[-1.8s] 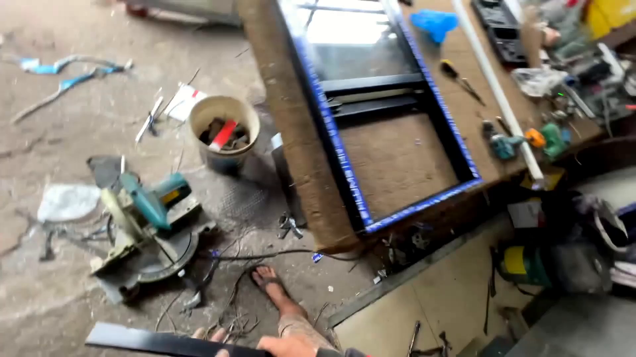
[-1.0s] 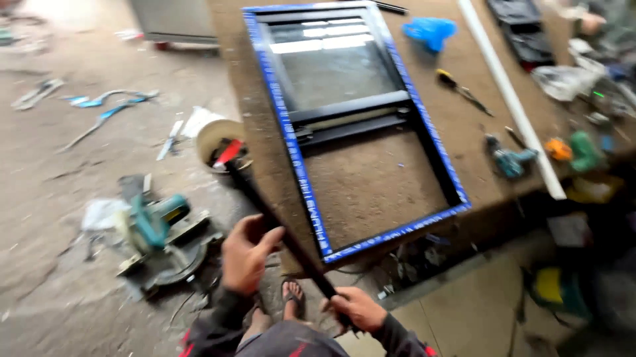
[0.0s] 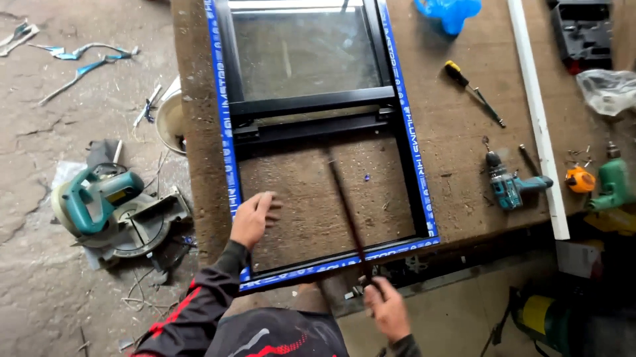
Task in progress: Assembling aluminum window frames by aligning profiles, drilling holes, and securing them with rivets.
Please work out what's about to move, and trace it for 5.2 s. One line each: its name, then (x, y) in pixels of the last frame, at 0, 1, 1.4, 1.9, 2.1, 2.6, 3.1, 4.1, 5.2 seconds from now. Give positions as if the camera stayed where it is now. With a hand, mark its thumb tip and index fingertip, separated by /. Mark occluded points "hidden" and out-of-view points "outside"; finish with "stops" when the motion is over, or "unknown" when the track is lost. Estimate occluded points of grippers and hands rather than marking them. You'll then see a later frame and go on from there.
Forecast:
black aluminum profile strip: (355, 233) (437, 155) stops
left hand: (269, 196)/(279, 198) (250, 254)/(231, 244) (248, 232)/(231, 236) (236, 238)/(224, 249) (236, 239)/(225, 249) (246, 233)/(233, 247) (250, 230)/(236, 242) (247, 230)/(233, 242) (243, 277)/(229, 289)
right hand: (371, 288)/(372, 280) (434, 218)/(450, 208) (385, 212)/(385, 203) (355, 181)/(355, 177) (355, 184)/(355, 180) (357, 180)/(356, 176) (320, 143)/(319, 121) (312, 136)/(316, 119) (498, 202)/(499, 198)

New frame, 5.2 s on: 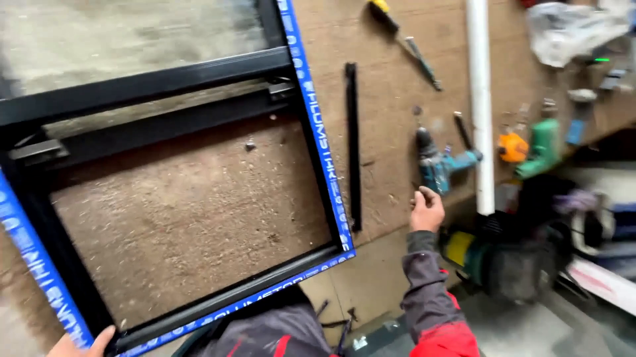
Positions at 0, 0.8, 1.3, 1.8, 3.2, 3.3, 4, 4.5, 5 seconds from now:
black aluminum profile strip: (354, 147) (361, 200) (308, 224) (303, 175) (302, 188) (297, 184) (283, 180) (279, 168) (297, 186)
left hand: (115, 326)/(99, 343) (186, 248)/(170, 240) (237, 273)/(224, 262) (323, 197)/(304, 174) (322, 195)/(309, 188) (319, 195)/(305, 189) (281, 173)/(221, 145) (272, 211)/(267, 208) (260, 162)/(263, 155)
right hand: (419, 193)/(422, 188) (369, 223)/(351, 221) (306, 255)/(312, 248) (320, 235)/(330, 201) (326, 250)/(320, 246) (326, 247)/(320, 249) (345, 242)/(341, 241) (326, 200)/(322, 177) (316, 257)/(331, 225)

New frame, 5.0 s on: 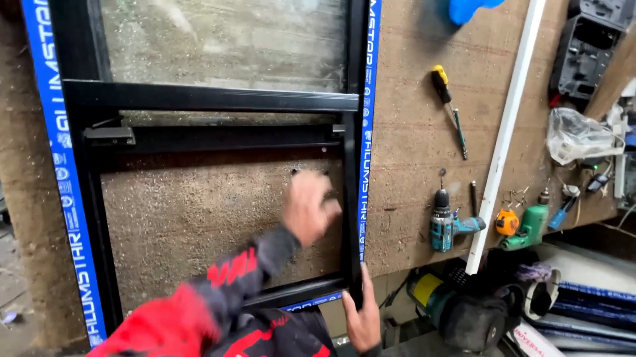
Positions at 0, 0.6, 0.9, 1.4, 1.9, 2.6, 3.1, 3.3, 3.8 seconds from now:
black aluminum profile strip: (352, 228) (340, 235) (347, 241) (399, 205) (400, 182) stops
teal cordless drill: (446, 226) (446, 226) (446, 226) (446, 226) (446, 226) (487, 197) (420, 159) (408, 150) (401, 149)
left hand: (337, 205)/(328, 192) (301, 133)/(311, 124) (305, 153)/(312, 125) (337, 138)/(341, 120) (337, 137)/(341, 117) (343, 140)/(327, 127) (347, 136)/(327, 127) (343, 140)/(328, 127) (343, 139)/(328, 127)
right hand: (346, 292)/(363, 265) (326, 303)/(339, 285) (336, 323)/(331, 325) (374, 271)/(381, 265) (465, 249)/(464, 216) (481, 218)/(459, 190) (437, 157)/(420, 149) (398, 173)/(400, 149) (392, 168)/(392, 150)

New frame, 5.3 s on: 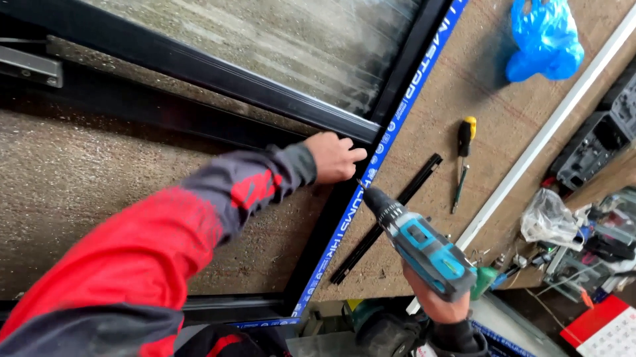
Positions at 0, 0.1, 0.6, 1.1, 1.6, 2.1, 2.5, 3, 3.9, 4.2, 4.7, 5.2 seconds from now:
teal cordless drill: (422, 248) (416, 238) (412, 214) (407, 219) (414, 217) (413, 219) (410, 215) (415, 227) (428, 283) (431, 282) (426, 281) (399, 218)
left hand: (349, 165)/(338, 168) (353, 165)/(342, 164) (283, 186)/(289, 193) (343, 167)/(351, 146) (350, 165)/(356, 145) (347, 163)/(356, 162) (347, 158)/(352, 159) (349, 159)/(353, 163) (363, 167)/(351, 172) (355, 167)/(339, 168) (357, 173)/(349, 179) (335, 167)/(331, 146)
right hand: (445, 258)/(412, 243) (404, 256)/(409, 233) (395, 229)/(398, 215) (397, 230)/(398, 213) (397, 234)/(398, 217) (392, 239)/(391, 222) (392, 233)/(393, 213) (394, 257)/(398, 241) (402, 291)/(415, 265) (405, 292)/(415, 270) (399, 288)/(411, 265) (370, 233)/(379, 216)

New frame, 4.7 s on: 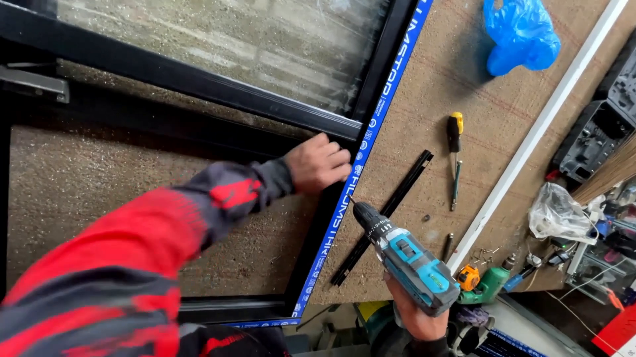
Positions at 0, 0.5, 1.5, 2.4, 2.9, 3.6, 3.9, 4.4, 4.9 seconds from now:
black aluminum profile strip: (387, 210) (387, 210) (387, 210) (387, 210) (387, 210) (388, 226) (400, 251) (340, 247) (288, 247)
teal cordless drill: (412, 265) (381, 205) (382, 195) (416, 276) (399, 253) (393, 250) stops
small grey metal window latch: (328, 152) (328, 152) (328, 152) (335, 155) (332, 154) (224, 191) (209, 190) stops
left hand: (341, 166)/(334, 172) (321, 163)/(316, 143) (323, 160)/(322, 144) (323, 155)/(321, 159) (311, 172)/(319, 167) (223, 191)/(215, 179) (285, 200)/(308, 189) (285, 211)/(307, 193) (299, 239)/(268, 189)
right hand: (388, 275)/(397, 250) (355, 221)/(363, 204) (363, 216)/(381, 211) (388, 281)/(405, 267) (392, 274)/(420, 250) (353, 264)/(370, 249) (366, 288)/(357, 284) (321, 296)/(331, 280) (298, 312)/(307, 288)

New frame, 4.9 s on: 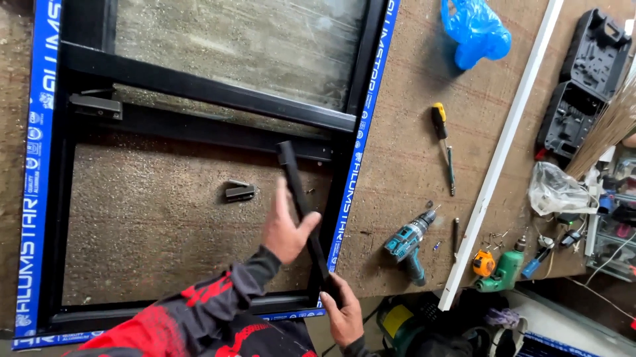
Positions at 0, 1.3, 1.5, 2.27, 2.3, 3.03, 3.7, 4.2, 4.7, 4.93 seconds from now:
black aluminum profile strip: (310, 228) (304, 222) (310, 234) (324, 221) (324, 221) (325, 212) hidden hidden hidden hidden
left hand: (319, 218)/(287, 180) (313, 212)/(310, 199) (322, 213)/(318, 201) (334, 218)/(329, 213) (334, 218)/(329, 213) (344, 220)/(324, 211) (333, 197)/(311, 194) (335, 205)/(315, 190) (324, 196)/(318, 197) (314, 197)/(305, 196)
right hand: (326, 294)/(331, 274) (343, 272)/(349, 257) (348, 272)/(353, 258) (343, 266)/(348, 254) (341, 264)/(347, 252) (330, 256)/(337, 242) outside (420, 294)/(423, 286) (428, 274)/(431, 269) (439, 333)/(445, 329)

